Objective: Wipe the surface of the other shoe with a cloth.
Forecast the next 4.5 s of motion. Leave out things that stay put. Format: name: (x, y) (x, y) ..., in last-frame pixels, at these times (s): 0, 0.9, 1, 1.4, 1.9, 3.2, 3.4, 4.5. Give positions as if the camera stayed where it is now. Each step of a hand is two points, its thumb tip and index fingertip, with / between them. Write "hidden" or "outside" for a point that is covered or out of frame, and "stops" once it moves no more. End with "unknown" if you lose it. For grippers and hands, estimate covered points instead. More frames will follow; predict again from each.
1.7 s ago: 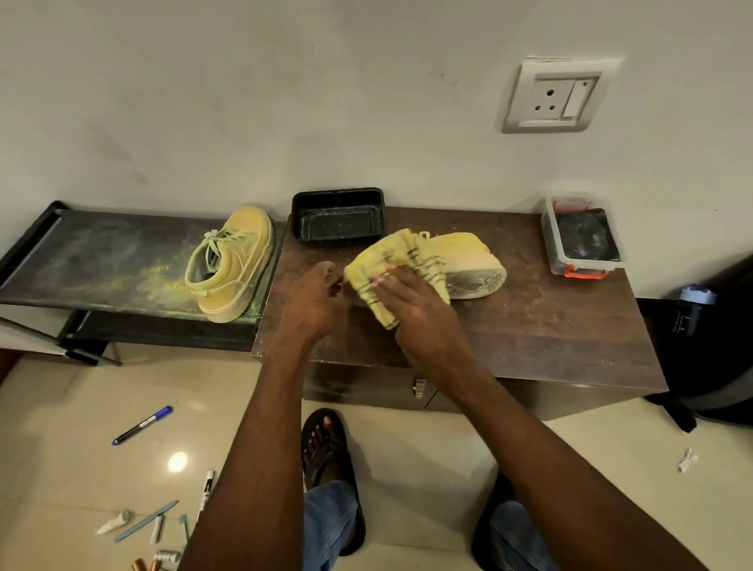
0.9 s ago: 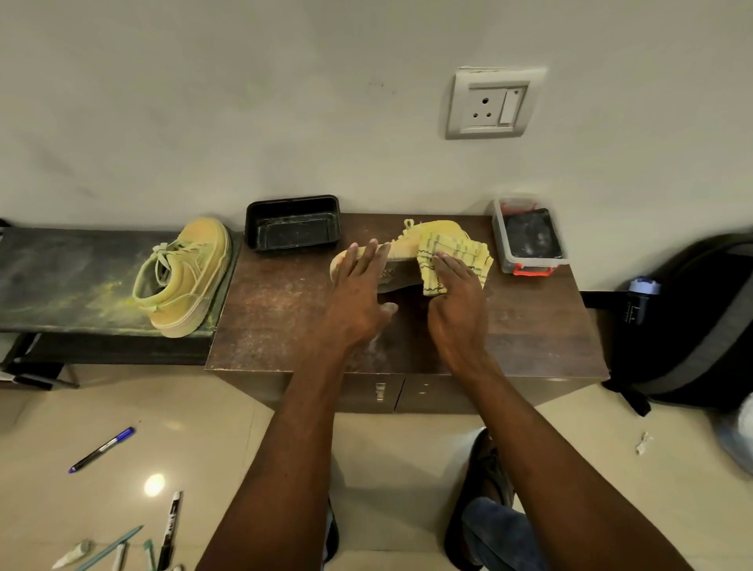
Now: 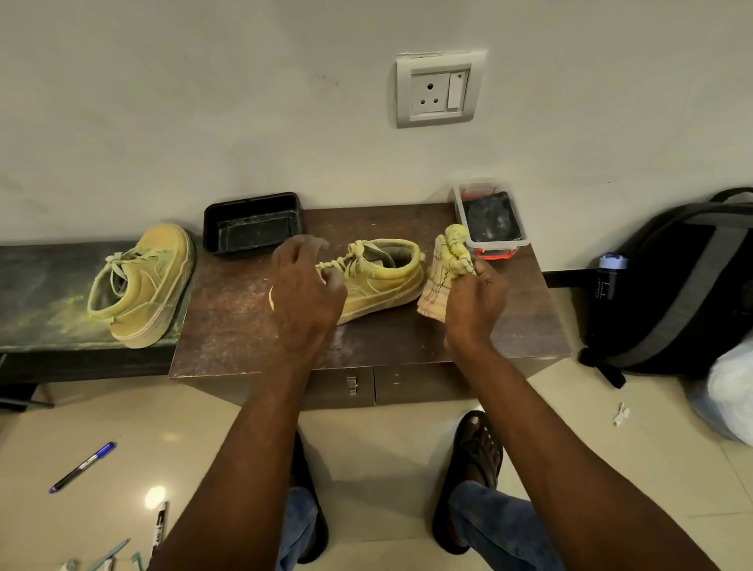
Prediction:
yellow sneaker: (359, 280) (346, 264) (333, 271) (321, 267) (353, 286) (379, 289) (373, 290) (287, 281)
yellow checked cloth: (447, 271) (417, 224) (376, 242) (377, 238) (414, 279) (422, 286) (414, 287) (327, 295)
black plastic tray: (252, 224) (252, 224) (252, 224) (252, 224) (252, 224) (297, 265) (290, 266) (227, 254)
left hand: (333, 271)/(331, 250) (344, 262)/(334, 267) (340, 267)/(327, 272) (315, 268)/(301, 277) (357, 285)/(338, 289) (388, 346)/(389, 329) (374, 346)/(371, 334) (287, 332)/(286, 306)
right hand: (461, 281)/(452, 253) (412, 272)/(405, 221) (392, 281)/(378, 235) (391, 290)/(374, 244) (427, 293)/(407, 288) (437, 289)/(422, 290) (433, 291)/(416, 291) (332, 293)/(312, 285)

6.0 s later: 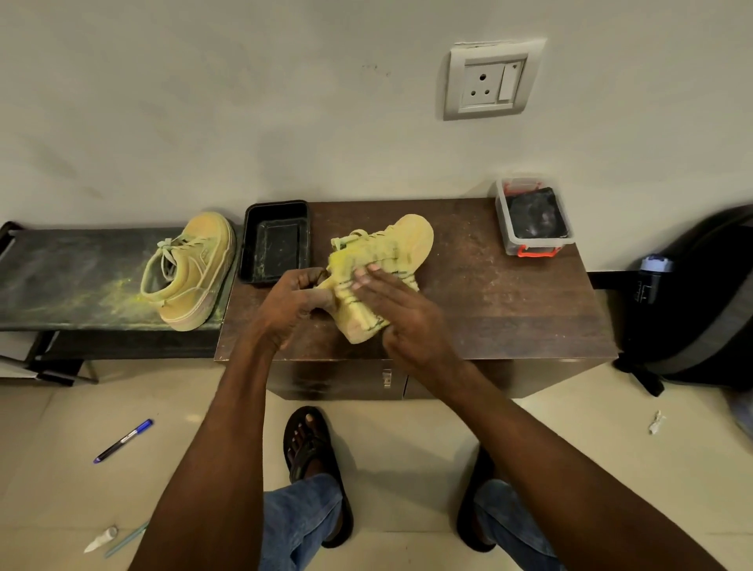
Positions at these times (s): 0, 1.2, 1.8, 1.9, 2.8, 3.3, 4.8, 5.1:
yellow sneaker: (382, 259) (380, 280) (384, 250) (387, 251) (389, 288) (392, 283) (399, 271) (398, 261)
yellow checked cloth: (371, 280) (447, 253) (368, 307) (389, 295) (421, 257) (461, 246) (450, 268) (429, 275)
left hand: (339, 308)/(337, 302) (338, 317)/(344, 305) (347, 271)/(334, 292) (350, 275)/(337, 295) (352, 293)/(340, 306) (354, 288)/(339, 302) (358, 272)/(348, 288) (364, 272)/(353, 290)
right hand: (408, 308)/(380, 272) (445, 287)/(444, 256) (389, 340)/(362, 309) (412, 326)/(385, 293) (443, 302)/(424, 258) (464, 294)/(455, 247) (441, 315)/(426, 268) (442, 318)/(421, 272)

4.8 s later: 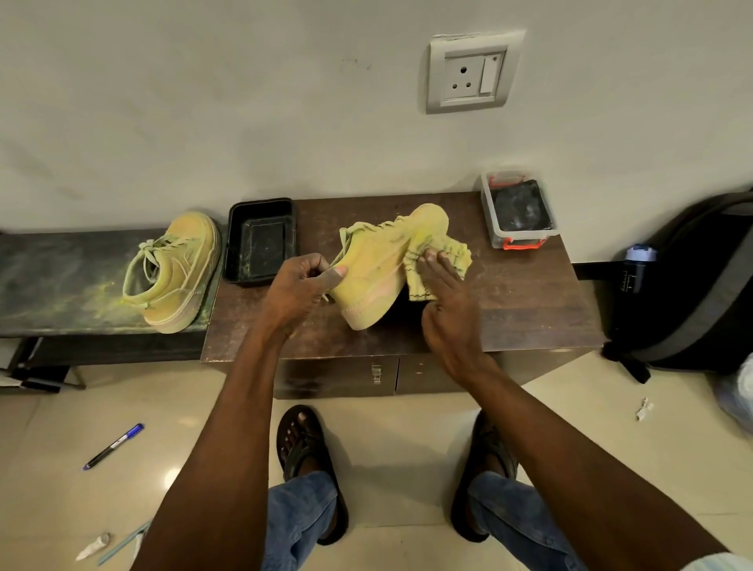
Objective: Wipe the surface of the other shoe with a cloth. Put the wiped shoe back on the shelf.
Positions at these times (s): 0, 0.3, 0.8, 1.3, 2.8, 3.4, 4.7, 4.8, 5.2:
yellow sneaker: (384, 266) (383, 256) (393, 270) (387, 286) (98, 269) (125, 260) (122, 268) stops
yellow checked cloth: (435, 261) (414, 269) (449, 249) (436, 329) (208, 301) (222, 297) (262, 233) (263, 233) (275, 213)
black plastic tray: (260, 241) (260, 241) (260, 241) (260, 241) (260, 241) (260, 241) (260, 241) (260, 241) (271, 208)
left hand: (343, 268)/(333, 284) (349, 268)/(338, 286) (362, 285)/(348, 299) (385, 352)/(369, 332) (72, 310)/(62, 303) (117, 303)/(106, 296) (202, 271)/(203, 261) (204, 272)/(208, 263) (225, 283)/(227, 269)
right hand: (427, 309)/(411, 263) (428, 312)/(406, 267) (449, 289)/(441, 247) (437, 354)/(432, 322) (214, 329)/(201, 287) (229, 328)/(210, 284) (246, 262)/(253, 261) (235, 264)/(252, 260) (228, 239)/(260, 221)

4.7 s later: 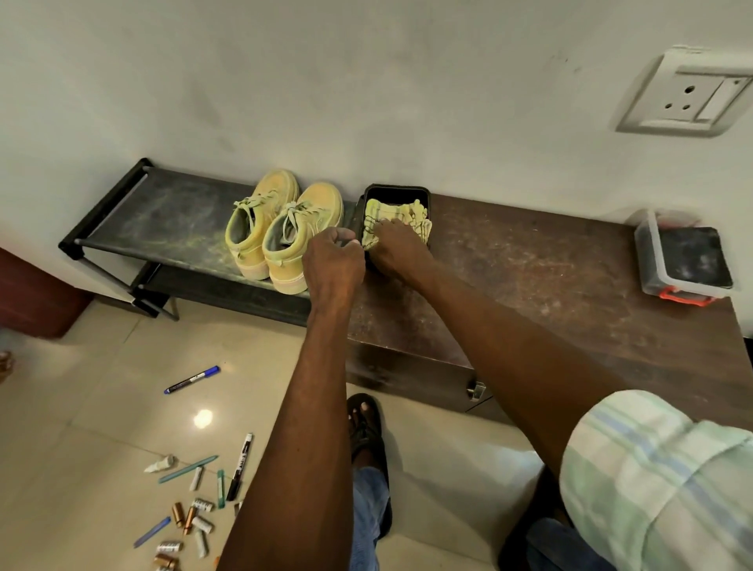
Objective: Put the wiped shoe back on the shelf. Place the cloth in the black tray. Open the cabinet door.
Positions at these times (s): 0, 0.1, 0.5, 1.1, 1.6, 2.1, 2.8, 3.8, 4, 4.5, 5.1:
yellow checked cloth: (397, 219) (397, 219) (411, 202) (409, 213) stops
black plastic tray: (395, 212) (395, 212) (412, 196) (410, 213) stops
brown cabinet door with metal handle: (412, 377) (412, 377) (412, 377) (412, 377) (412, 377) (412, 377) (403, 374) (321, 429) (314, 422) (286, 436) (305, 430)
brown cabinet door without handle: (518, 412) (518, 412) (518, 412) (518, 412) (518, 412) (518, 412) (518, 412) (518, 412) (518, 412) (518, 412) (632, 446)
left hand: (352, 244)/(352, 235) (353, 246)/(355, 238) (367, 261)/(368, 247) (441, 313)/(441, 286) (491, 545)/(493, 487) (491, 447)/(492, 455) (503, 414)/(484, 400) (292, 494)/(306, 510) (273, 486)/(277, 490) (354, 463)/(320, 427) (538, 419)/(496, 378)
right hand: (378, 245)/(381, 244) (368, 244)/(378, 243) (366, 218)/(393, 206) (499, 317)/(492, 302) (612, 564)/(587, 529) (571, 463)/(561, 445) (543, 430)/(553, 390) (334, 554)/(306, 515) (322, 542)/(302, 501) (447, 503)/(433, 470) (577, 420)/(597, 377)

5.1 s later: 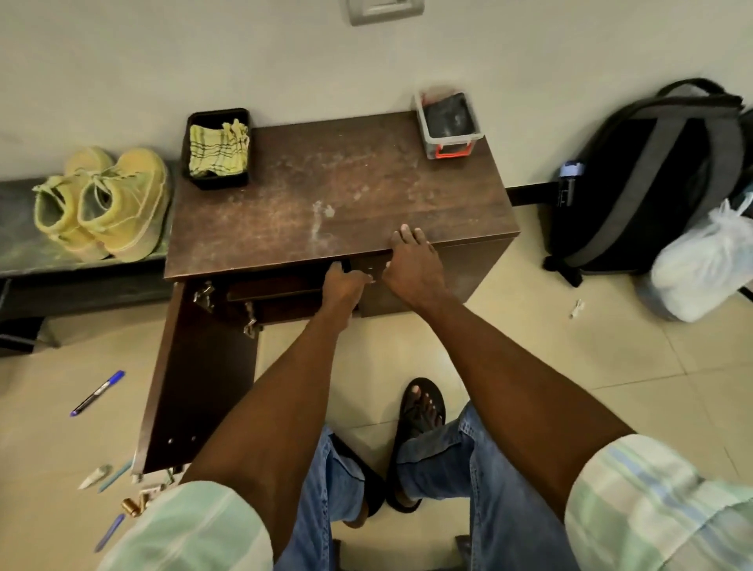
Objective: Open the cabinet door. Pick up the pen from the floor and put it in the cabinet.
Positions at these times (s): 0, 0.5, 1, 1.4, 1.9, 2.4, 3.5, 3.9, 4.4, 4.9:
brown cabinet door with metal handle: (202, 371) (202, 371) (202, 371) (202, 371) (202, 371) (202, 371) (201, 372) (214, 358) stops
brown cabinet door without handle: (441, 273) (429, 289) (453, 307) (478, 316) (510, 318) (521, 326) (521, 326) (521, 326) hidden hidden
left hand: (371, 280)/(340, 265) (375, 303)/(361, 300) (406, 389)/(415, 377) (464, 399)/(474, 378) (493, 396)/(501, 355) (430, 392)/(431, 346) (173, 511)/(178, 503) outside (82, 538)/(91, 531) (105, 491)/(117, 488)
right hand: (389, 266)/(397, 230) (413, 266)/(421, 256) (430, 347)/(445, 338) (471, 371)/(505, 326) (558, 367)/(571, 324) (472, 383)/(466, 357) (201, 477)/(203, 475) (156, 537)/(164, 539) (151, 496)/(156, 488) (158, 453)/(178, 443)

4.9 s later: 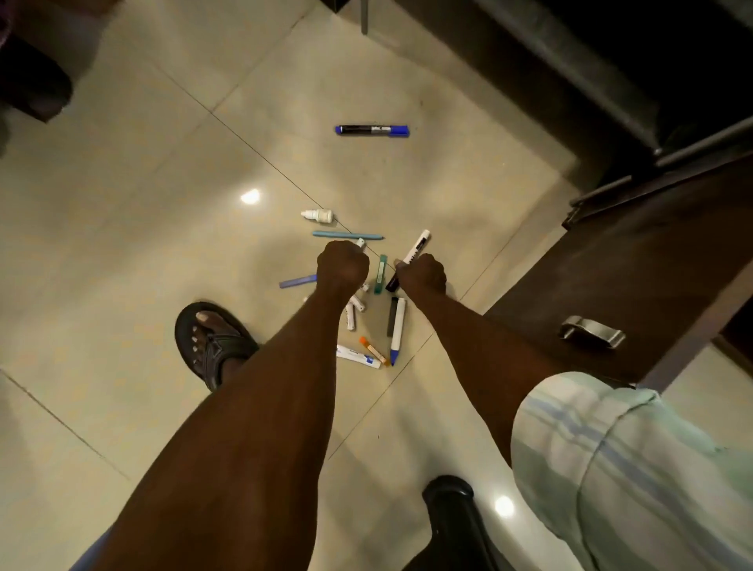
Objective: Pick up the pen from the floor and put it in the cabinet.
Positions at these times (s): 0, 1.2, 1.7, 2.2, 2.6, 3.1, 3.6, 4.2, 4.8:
white marker with black cap: (408, 259) (306, 217) (306, 214) (274, 239) (285, 221) (310, 252) (317, 272) (443, 435) outside
black marker with blue cap: (372, 131) (375, 152) (336, 229) (287, 238) (297, 228) (320, 258) (327, 278) (427, 359) outside
thin teal pen: (348, 235) (348, 235) (348, 235) (340, 247) (338, 250) (323, 262) (333, 278) (499, 437) outside
white marker with blue cap: (398, 330) (398, 330) (398, 330) (398, 330) (398, 330) (398, 330) (403, 319) (694, 417) outside
left hand: (353, 257)/(355, 261) (316, 222)/(319, 214) (321, 222)/(325, 223) (290, 240)/(296, 230) (309, 224)/(313, 224) (330, 259)/(338, 258) (337, 279)/(343, 275) (498, 418)/(526, 403) outside
right hand: (399, 260)/(413, 266) (393, 158)/(391, 152) (351, 214)/(352, 200) (359, 240)/(352, 227) (360, 234)/(348, 234) (385, 276)/(398, 273) (396, 317)/(411, 309) (673, 488)/(670, 506) outside

